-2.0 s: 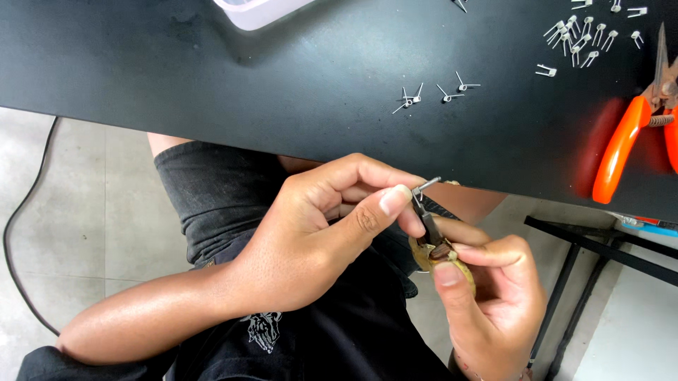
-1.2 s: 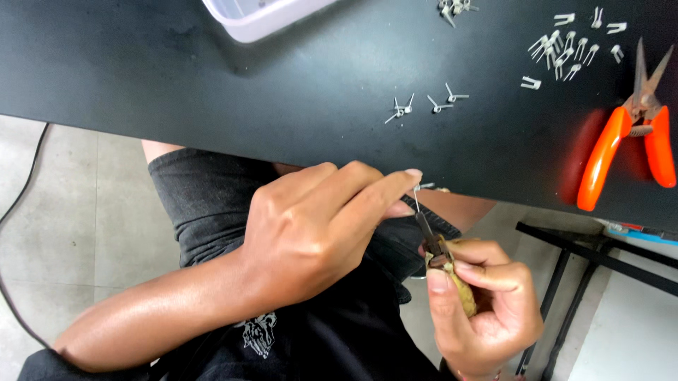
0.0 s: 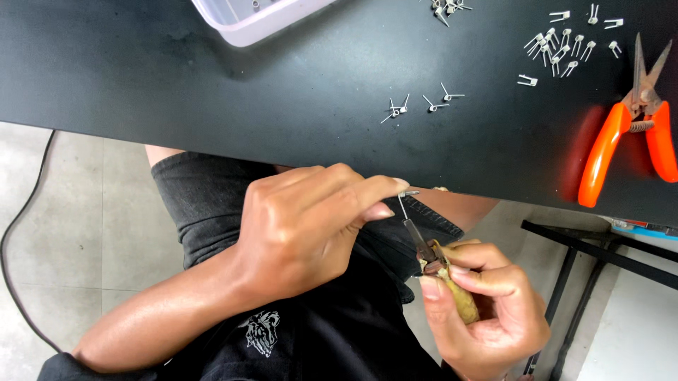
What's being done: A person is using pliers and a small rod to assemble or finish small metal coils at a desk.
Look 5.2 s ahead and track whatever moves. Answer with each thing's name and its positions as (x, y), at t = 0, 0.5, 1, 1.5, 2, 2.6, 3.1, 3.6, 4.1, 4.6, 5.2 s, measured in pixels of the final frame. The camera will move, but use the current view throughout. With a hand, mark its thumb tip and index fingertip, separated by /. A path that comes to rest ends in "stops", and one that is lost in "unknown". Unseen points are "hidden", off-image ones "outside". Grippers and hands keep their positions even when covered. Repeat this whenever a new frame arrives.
pliers with yellowish wrapped handles: (434, 267) (449, 273) (447, 260) (442, 263) (444, 262) (441, 259) (441, 259) (445, 269) (444, 282) (456, 292) (409, 296)
small rod with red and black handle: (407, 194) (411, 204) (414, 214) (417, 209) (427, 217) (378, 212) (414, 210) (428, 214) (378, 229) (432, 315) (413, 309)
small metal coil: (402, 194) (424, 219) (418, 211) (413, 211) (421, 216) (416, 211) (413, 210) (422, 216) (420, 229) (423, 316) (372, 289)
left hand: (383, 192)/(399, 190) (417, 237)/(412, 220) (401, 209)/(422, 197) (402, 217)/(408, 201) (419, 233)/(411, 214) (404, 224)/(394, 186) (396, 197)/(415, 222) (415, 215)/(412, 209) (386, 218)/(408, 228) (415, 315)/(411, 302) (401, 282)/(397, 286)
right hand: (428, 281)/(460, 285) (446, 288)/(476, 281) (444, 275)/(471, 271) (437, 279)/(462, 274) (442, 279)/(468, 275) (437, 276)/(464, 271) (436, 274)/(463, 274) (442, 284)/(469, 283) (445, 292)/(471, 292) (472, 310)/(474, 294) (426, 311)/(411, 267)

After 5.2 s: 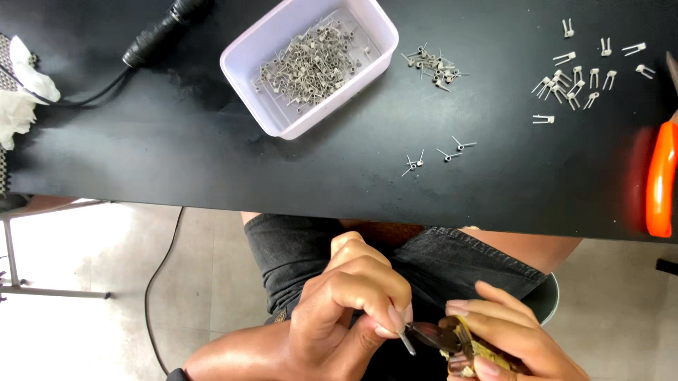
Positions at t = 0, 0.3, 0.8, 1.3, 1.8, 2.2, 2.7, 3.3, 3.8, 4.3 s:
pliers with yellowish wrapped handles: (459, 343) (464, 344) (474, 316) (468, 334) (462, 328) (463, 324) (473, 326) (475, 330) (475, 327) (469, 324)
small rod with red and black handle: (404, 339) (397, 338) (383, 295) (367, 293) (383, 267) (392, 265) (399, 266) (397, 272) (401, 267) (393, 266)
small metal coil: (403, 329) (403, 326) (402, 306) (415, 304) hidden hidden hidden hidden hidden hidden
left hand: (392, 315)/(393, 319) (379, 313)/(390, 319) (387, 305)/(406, 266) (405, 298)/(401, 312) (407, 266)/(405, 285) (414, 265)/(416, 273) (425, 271)/(426, 275) (426, 272)/(429, 276) (430, 272)/(425, 276) (421, 269)/(415, 276)
right hand: (478, 360)/(459, 313) (457, 377)/(485, 357) (498, 340)/(493, 318) (480, 346)/(495, 345) (471, 345)/(497, 339) (470, 343)/(493, 339) (482, 348)/(506, 340) (478, 352)/(507, 344) (479, 349)/(510, 342) (472, 341)/(500, 337)

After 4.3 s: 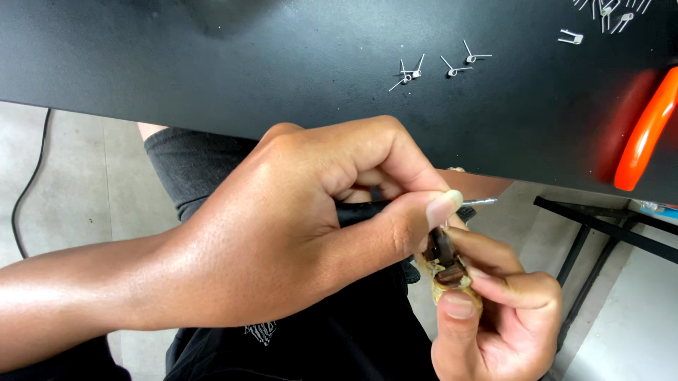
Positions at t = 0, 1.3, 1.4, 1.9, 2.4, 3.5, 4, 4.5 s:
pliers with yellowish wrapped handles: (449, 274) (494, 271) (522, 297) outside outside (514, 341) (528, 299) (524, 295)
small rod with red and black handle: (388, 207) (352, 273) (346, 303) (391, 277) (392, 292) (377, 283) (362, 261) (352, 271)
small metal coil: hidden (390, 329) outside (433, 353) (453, 350) (438, 336) (463, 275) (450, 284)
left hand: (437, 216)/(419, 225) (393, 307)/(447, 249) (385, 373)/(425, 312) (403, 351)/(387, 307) (454, 378)/(459, 336) (441, 324)/(454, 332) (453, 290)/(457, 260) (450, 287)/(438, 269)
right hand: (457, 296)/(482, 287) (541, 293)/(529, 274) (575, 231)/(516, 274) (443, 357)/(461, 373) (444, 360)/outside (446, 322)/(479, 316) (526, 328)/(561, 293) (483, 305)/(531, 334)

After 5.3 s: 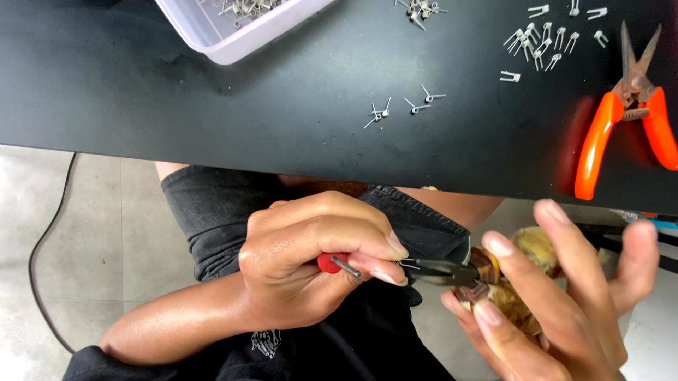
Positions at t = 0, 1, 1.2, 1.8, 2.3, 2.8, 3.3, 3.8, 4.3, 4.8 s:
pliers with yellowish wrapped handles: (482, 279) (489, 275) (483, 286) (410, 287) (471, 293) (475, 274) (472, 274) (468, 275) (475, 266) (467, 273)
small rod with red and black handle: (332, 261) (334, 262) (333, 260) (316, 238) (334, 258) (331, 251) (335, 250) (337, 255) (328, 254) (331, 255)
small metal coil: (407, 262) (409, 267) (405, 263) (384, 238) (404, 260) (402, 253) (402, 254) (403, 261) (396, 255) (401, 260)
left hand: (396, 257)/(392, 255) (391, 248)/(394, 254) (395, 257)/(393, 253) (370, 237)/(375, 229) (397, 259)/(395, 252) (389, 251)/(391, 244) (389, 254)/(393, 248) (384, 245)/(394, 254) (385, 248)/(388, 246) (387, 249)/(390, 249)
right hand: (462, 285)/(485, 304) (455, 296)/(493, 304) (465, 282)/(485, 312) (416, 266)/(401, 259) (469, 317)/(481, 292) (446, 285)/(468, 297) (445, 270)/(469, 292) (441, 269)/(470, 295) (451, 280)/(480, 286) (454, 273)/(472, 294)

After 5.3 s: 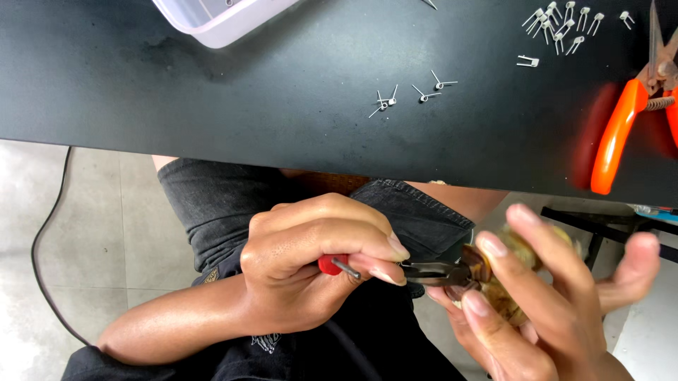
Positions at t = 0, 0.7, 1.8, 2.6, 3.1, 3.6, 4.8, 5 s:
pliers with yellowish wrapped handles: (471, 272) (464, 276) (389, 243) (398, 255) stops
small rod with red and black handle: (332, 262) (337, 262) (345, 144) (310, 227) (315, 232) (316, 234) (335, 217) (361, 233)
small metal coil: (406, 266) (407, 264) hidden (363, 132) (363, 132) (363, 132) hidden hidden
small metal coil: (423, 97) (423, 97) (423, 97) (423, 97) (423, 97) (423, 97) (424, 123) (440, 217)
left hand: (386, 251)/(393, 256) (385, 250)/(394, 255) (361, 129)/(371, 123) (331, 212)/(364, 198) (336, 217)/(366, 203) (337, 217)/(369, 207) (375, 222)/(378, 199) (377, 235)/(386, 225)
right hand: (450, 284)/(473, 301) (434, 265)/(464, 296) (391, 243)/(387, 239) (382, 156)/(378, 132) (372, 172)/(366, 148) (390, 161)/(381, 143) (439, 128)/(437, 138) (452, 228)/(446, 217)

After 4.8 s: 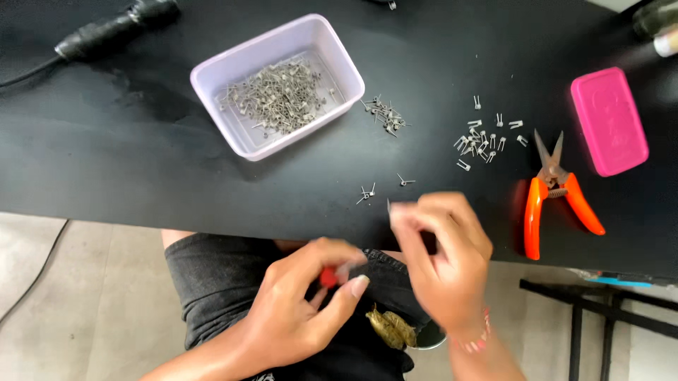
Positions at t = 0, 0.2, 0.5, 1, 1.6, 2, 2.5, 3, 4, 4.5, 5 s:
pliers with yellowish wrapped handles: (386, 325) (386, 325) (386, 325) (386, 325) (386, 325) (386, 325) (373, 315) (400, 329) (404, 304) (399, 315) (403, 308)
small rod with red and black handle: (329, 277) (349, 287) (348, 301) (346, 305) (355, 316) (361, 318) (381, 259) (379, 259) (368, 258) (365, 262) (355, 266)
small metal coil: (391, 208) (407, 277) (415, 278) (415, 284) (415, 301) (415, 314) (381, 259) (381, 260) (372, 261) stops
left hand: (359, 280)/(361, 263) (360, 288)/(367, 281) (361, 305)/(365, 297) (361, 310)/(363, 305) (370, 322)/(373, 318) (376, 323)/(384, 321) (369, 256)/(376, 270) (367, 262)/(374, 266) (358, 267)/(363, 263) (350, 272)/(355, 254) (342, 276)/(364, 265)
right hand: (400, 212)/(399, 219) (414, 282)/(409, 275) (421, 283)/(421, 264) (422, 285)/(413, 279) (415, 307)/(418, 301) (408, 323)/(439, 338) (370, 322)/(372, 309) (417, 343)/(404, 311) (401, 316)/(415, 312) (393, 325)/(412, 326) (408, 317)/(420, 308)

